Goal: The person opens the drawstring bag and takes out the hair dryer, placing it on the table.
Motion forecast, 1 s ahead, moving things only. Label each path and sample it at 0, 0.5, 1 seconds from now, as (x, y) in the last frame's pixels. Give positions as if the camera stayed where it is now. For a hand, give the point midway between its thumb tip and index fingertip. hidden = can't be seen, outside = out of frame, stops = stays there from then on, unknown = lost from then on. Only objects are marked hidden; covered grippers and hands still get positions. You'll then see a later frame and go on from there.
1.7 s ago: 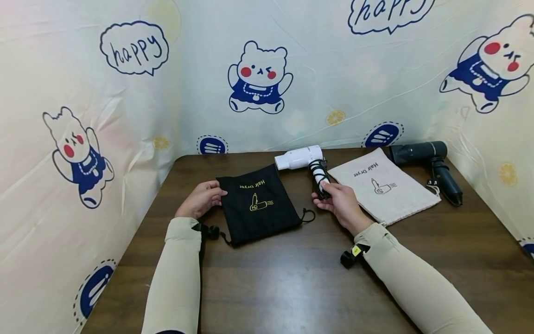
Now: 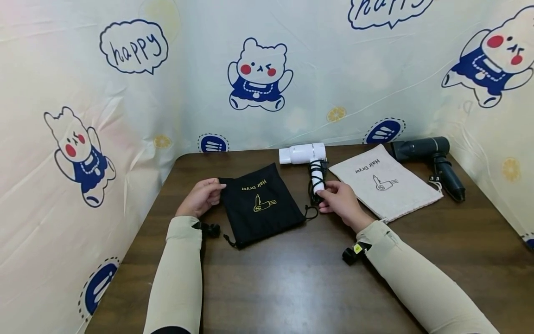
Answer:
left hand: (209, 189) (233, 195) (234, 203)
right hand: (313, 187) (313, 193) (278, 226)

